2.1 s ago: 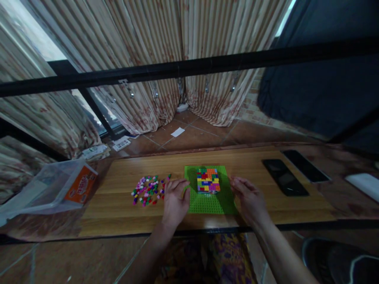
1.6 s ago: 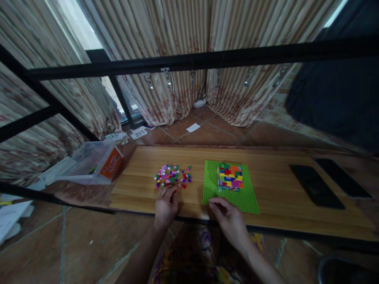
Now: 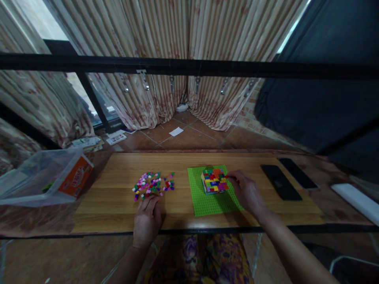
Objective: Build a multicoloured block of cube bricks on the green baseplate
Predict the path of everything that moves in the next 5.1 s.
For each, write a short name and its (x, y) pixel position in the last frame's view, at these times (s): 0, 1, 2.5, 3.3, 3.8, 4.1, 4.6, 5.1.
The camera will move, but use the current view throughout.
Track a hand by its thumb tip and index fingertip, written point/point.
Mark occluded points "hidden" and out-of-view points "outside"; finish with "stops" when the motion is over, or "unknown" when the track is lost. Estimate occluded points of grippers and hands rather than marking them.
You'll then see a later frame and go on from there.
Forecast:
small red brick: (225, 176) (218, 178) hidden hidden hidden hidden hidden hidden
small purple brick: hidden hidden hidden hidden (163, 191) (163, 191) (170, 193) (204, 201)
left hand: (157, 204)/(161, 199) (157, 204)/(161, 199) (156, 205)/(161, 199) (117, 198)/(119, 189) (132, 194)/(125, 186) (133, 193)/(126, 185) (127, 194)/(124, 189) (203, 203)/(204, 200)
right hand: (230, 178)/(226, 179) (222, 178)/(217, 180) (226, 204)/(224, 196) (181, 201)/(176, 197) (174, 189)/(171, 189) (176, 190)/(172, 190) (175, 194)/(171, 196) (203, 206)/(196, 204)

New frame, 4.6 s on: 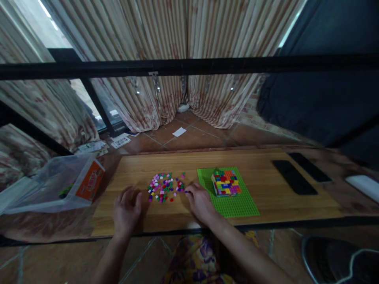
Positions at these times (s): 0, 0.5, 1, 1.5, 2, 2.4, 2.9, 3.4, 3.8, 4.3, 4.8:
small purple brick: (187, 192) (226, 198) (249, 190) (243, 185) (228, 179) (225, 179) (225, 179) hidden hidden hidden hidden
small purple brick: hidden (217, 198) (223, 193) (218, 191) (210, 193) (212, 190) (215, 189) (220, 193) (226, 191) (223, 182) (223, 182)
left hand: (142, 196)/(138, 190) (221, 201)/(220, 197) (225, 192)/(222, 191) (221, 192)/(218, 191) (213, 195)/(213, 192) (215, 193)/(215, 184) (217, 194)/(219, 183) (219, 198)/(219, 186) (224, 196)/(223, 183) (219, 196)/(220, 181) (218, 197)/(220, 181)
right hand: (189, 193)/(185, 195) (221, 204)/(213, 202) (238, 196)/(237, 189) (238, 189)/(234, 187) (228, 180)/(224, 180) (225, 181)/(223, 182) (224, 181)/(221, 183) (233, 194)/(226, 191) (232, 191)/(228, 190) (227, 181)/(223, 182) (227, 181)/(224, 179)

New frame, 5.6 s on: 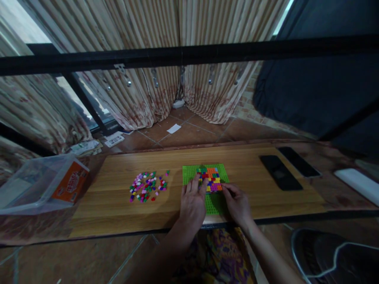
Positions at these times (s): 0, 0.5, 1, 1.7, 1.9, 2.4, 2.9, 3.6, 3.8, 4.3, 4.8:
pile of small multicoloured bricks: (146, 186) (146, 186) (146, 186) (146, 186) (146, 186) (155, 185) (158, 185) (153, 179) (153, 177) (156, 181) (152, 187)
left hand: (197, 197)/(208, 180) (188, 208)/(192, 183) (196, 217)/(200, 203) (140, 227)/(147, 214) (123, 204)/(120, 193) (159, 184)/(152, 173) (169, 184)/(160, 171) (163, 181)/(164, 180) (163, 184)/(165, 181) (160, 185)/(160, 176) (124, 182)/(121, 177)
right hand: (223, 187)/(219, 186) (221, 195)/(217, 185) (221, 199)/(217, 186) (221, 201)/(219, 190) (219, 201)/(218, 190) (218, 201)/(219, 191) (218, 201)/(216, 191) (217, 201)/(213, 189) (217, 201)/(213, 189) (217, 201)/(212, 189) (199, 208)/(193, 202)

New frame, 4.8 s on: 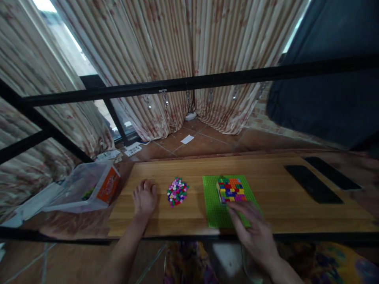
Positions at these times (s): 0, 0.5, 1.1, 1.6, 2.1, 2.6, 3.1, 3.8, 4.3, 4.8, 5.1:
small dark brick: hidden (183, 193) (187, 200) (232, 208) (222, 193) (222, 192) (222, 191) hidden hidden hidden hidden
small green brick: hidden hidden hidden hidden hidden hidden hidden hidden (187, 186) (207, 208) (229, 193)
right hand: (231, 213)/(225, 207) (187, 198)/(181, 198) (190, 203)/(186, 205) (234, 210)/(231, 208) (224, 193)/(221, 194) (224, 192)/(222, 193) (224, 192)/(221, 195) (222, 200)/(217, 198) (191, 189)/(186, 190) (208, 208)/(207, 208) (231, 197)/(229, 195)

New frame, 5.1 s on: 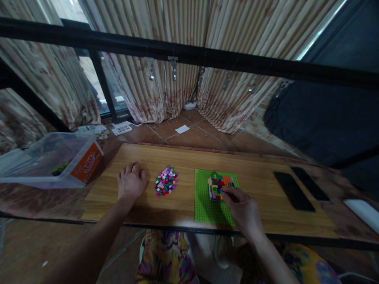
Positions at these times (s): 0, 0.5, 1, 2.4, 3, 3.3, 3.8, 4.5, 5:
small green brick: (221, 189) (216, 187) (215, 182) hidden hidden hidden hidden hidden hidden
small pink brick: hidden hidden hidden hidden hidden (174, 179) (176, 182) (220, 189) (215, 190)
right hand: (223, 193)/(220, 191) (221, 190)/(216, 188) (219, 181)/(222, 175) (210, 182)/(212, 173) (176, 173)/(172, 177) (176, 179)/(172, 180) (179, 183)/(174, 185) (223, 192)/(219, 189) (218, 192)/(214, 190)

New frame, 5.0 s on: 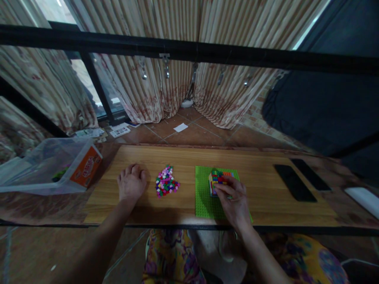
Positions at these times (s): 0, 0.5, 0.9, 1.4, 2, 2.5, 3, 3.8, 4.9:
small white brick: hidden hidden hidden hidden (173, 172) (181, 184) (181, 189) (181, 190) (216, 186)
right hand: (218, 188)/(214, 186) (218, 188)/(214, 188) (219, 189)/(215, 187) (190, 179)/(183, 177) (175, 173)/(171, 175) (183, 186)/(180, 187) (182, 189)/(178, 192) (185, 192)/(179, 192) (221, 187)/(217, 187)

